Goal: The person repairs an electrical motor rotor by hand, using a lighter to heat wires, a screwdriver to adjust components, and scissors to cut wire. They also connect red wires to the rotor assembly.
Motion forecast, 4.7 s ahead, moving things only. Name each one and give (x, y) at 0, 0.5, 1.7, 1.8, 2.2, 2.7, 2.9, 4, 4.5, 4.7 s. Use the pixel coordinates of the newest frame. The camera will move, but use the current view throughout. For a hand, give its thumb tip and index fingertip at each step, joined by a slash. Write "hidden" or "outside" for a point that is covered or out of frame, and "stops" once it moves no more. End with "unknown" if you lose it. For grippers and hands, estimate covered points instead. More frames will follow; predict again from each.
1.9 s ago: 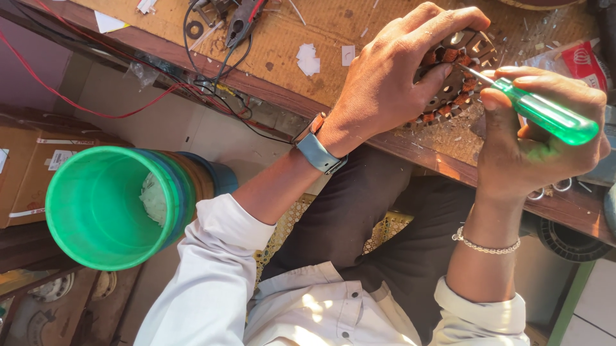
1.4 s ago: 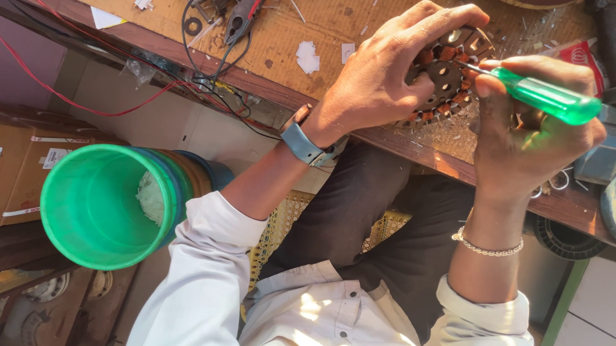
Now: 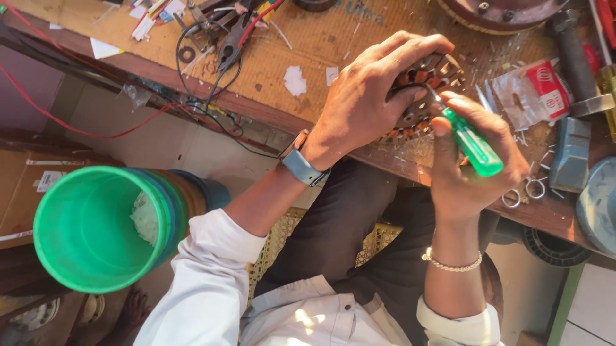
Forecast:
green-handled screwdriver: (466, 137) (463, 123) (579, 168) (580, 161) (576, 155) (548, 121) (533, 118) (504, 122) (479, 122) (489, 109)
left hand: (420, 94)/(444, 45) (423, 90)/(459, 38) (422, 82)/(447, 44) (423, 83)/(450, 42) (425, 84)/(449, 42) (426, 72)/(449, 27) stops
right hand: (435, 115)/(457, 104) (424, 102)/(454, 83) (547, 144)/(536, 134) (545, 137)/(533, 130) (541, 133)/(526, 124) (510, 96)/(513, 93) (496, 87)/(500, 89) (468, 89)/(479, 92) (443, 82)/(463, 88) (452, 83)/(467, 86)

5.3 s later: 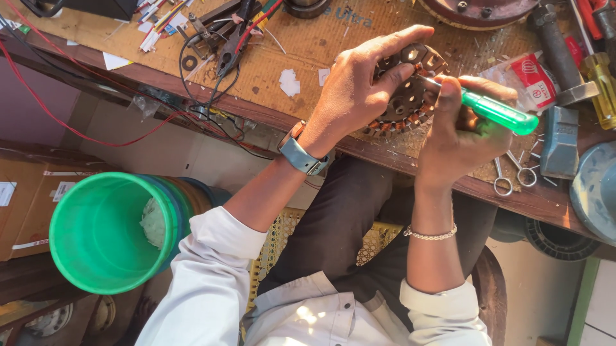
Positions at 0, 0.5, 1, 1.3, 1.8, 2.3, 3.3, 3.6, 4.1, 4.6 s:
motor rotor with copper windings and shaft: (404, 89) (402, 90) (402, 93) (395, 93) (395, 88) (391, 88) (418, 127) (426, 111) stops
green-handled screwdriver: (486, 106) (463, 109) (456, 115) (475, 123) outside (540, 76) stops
small white insulation paper piece: hidden hidden hidden hidden hidden hidden hidden hidden (321, 113) (338, 179)
left hand: (408, 69)/(426, 24) (411, 70)/(431, 26) (408, 75)/(427, 31) (404, 73)/(423, 28) (394, 67)/(413, 36) (403, 75)/(403, 36) (392, 194)/(409, 147) (318, 113)/(321, 94) (321, 152)/(319, 114) (330, 178)/(331, 176)
right hand: (451, 77)/(460, 79) (430, 78)/(442, 80) (421, 80)/(434, 84) (435, 85)/(449, 89) (609, 71)/(571, 86) (543, 71)/(509, 83) (449, 110)/(457, 98) (473, 95)/(471, 88) (523, 111)/(503, 106) (422, 208)/(425, 203)

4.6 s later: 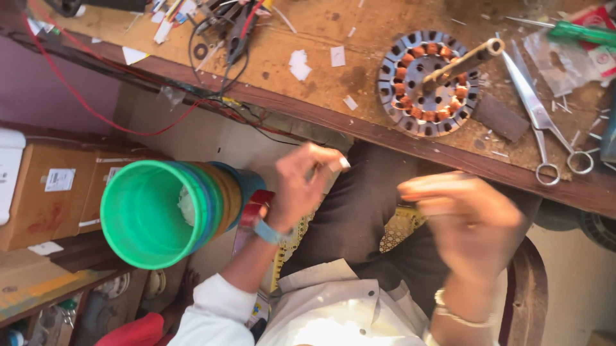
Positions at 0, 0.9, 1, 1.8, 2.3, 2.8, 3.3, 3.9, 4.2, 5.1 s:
motor rotor with copper windings and shaft: (429, 84) (429, 84) (429, 84) (429, 84) (429, 84) (429, 84) (436, 105) (437, 106) (427, 109) (426, 95)
small white insulation paper piece: (344, 163) (369, 208) (369, 205) (369, 206) (367, 206) (371, 202) (376, 206) (390, 199) (478, 174) (495, 123)
left hand: (335, 161)/(336, 160) (363, 207)/(362, 205) (362, 208)/(360, 207) (362, 210)/(362, 202) (365, 208)/(364, 204) (368, 199)/(366, 196) (467, 113)/(480, 59) (473, 102)/(474, 72) (465, 113)/(467, 82) (428, 123)/(428, 114)
right hand: (431, 197)/(434, 191) (378, 214)/(378, 207) (379, 212)/(379, 206) (373, 207)/(380, 202) (370, 206)/(377, 201) (376, 204)/(378, 204) (382, 207)/(385, 207) (401, 201)/(405, 200) (489, 174)/(492, 173) (504, 121)/(511, 125)

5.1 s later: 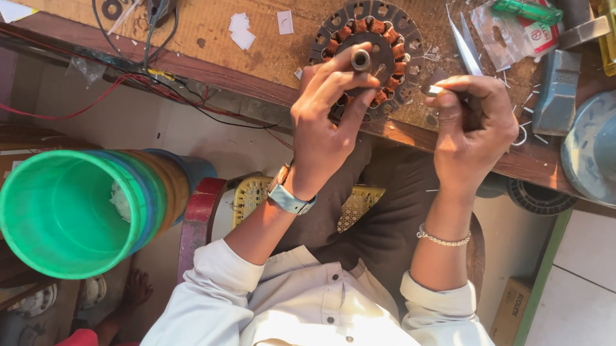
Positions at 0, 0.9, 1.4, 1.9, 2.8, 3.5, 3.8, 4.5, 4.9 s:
motor rotor with copper windings and shaft: (367, 61) (365, 65) (377, 65) (375, 68) (376, 68) (374, 64) (373, 67) (379, 63) (379, 63)
small white insulation paper piece: (436, 89) (432, 94) (393, 99) hidden hidden hidden hidden hidden hidden
left hand: (371, 91)/(370, 81) (369, 114)/(358, 109) (372, 126)/(354, 116) (365, 133)/(348, 123) (372, 129)/(355, 119) (372, 128)/(358, 119) (367, 134)/(359, 122) (374, 144)/(363, 132) (360, 148)/(353, 150)
right hand: (444, 87)/(450, 91) (439, 88)/(450, 88) (400, 99)/(407, 97) (383, 105)/(384, 98) (391, 102)/(407, 89) (399, 94)/(422, 90) (390, 100)/(417, 94) (375, 133)/(383, 108) (375, 155)/(393, 145)

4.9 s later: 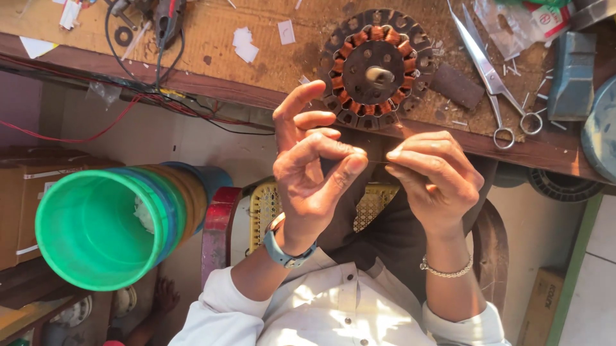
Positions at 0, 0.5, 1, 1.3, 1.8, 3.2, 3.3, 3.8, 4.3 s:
left hand: (363, 159)/(355, 160) (359, 103)/(353, 113) (389, 136)/(385, 132) (422, 160)/(426, 145) (393, 147)/(396, 134) (396, 129)/(392, 94) (396, 128)/(392, 93) (392, 126)/(394, 103) (393, 126)/(394, 94)
right hand: (380, 161)/(397, 151) (408, 146)/(421, 146) (453, 147)/(455, 144) (446, 160)/(447, 154) (408, 157)/(420, 156) (418, 131)/(424, 136) (418, 131)/(425, 135) (416, 129)/(425, 134) (443, 140)/(444, 153)

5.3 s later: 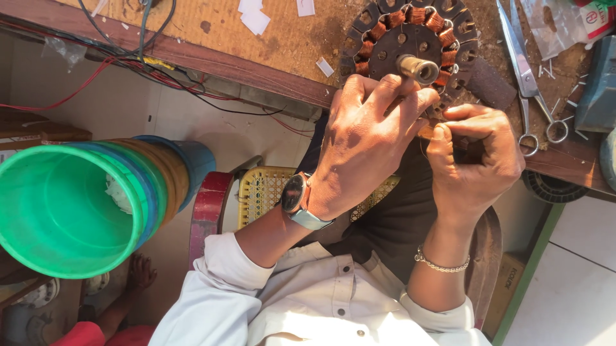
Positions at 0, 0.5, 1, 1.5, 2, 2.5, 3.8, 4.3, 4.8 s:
left hand: (416, 120)/(431, 89) (401, 127)/(440, 101) (419, 114)/(432, 99) (414, 116)/(433, 102) (419, 118)/(433, 105) (419, 114)/(427, 103) (414, 118)/(424, 106) stops
right hand: (438, 127)/(453, 131) (432, 124)/(450, 131) (433, 125)/(442, 129) (450, 150)/(475, 133) (445, 150)/(469, 101) (441, 142)/(472, 105) (443, 141)/(471, 88) (446, 139)/(464, 102) (425, 161)/(449, 139)

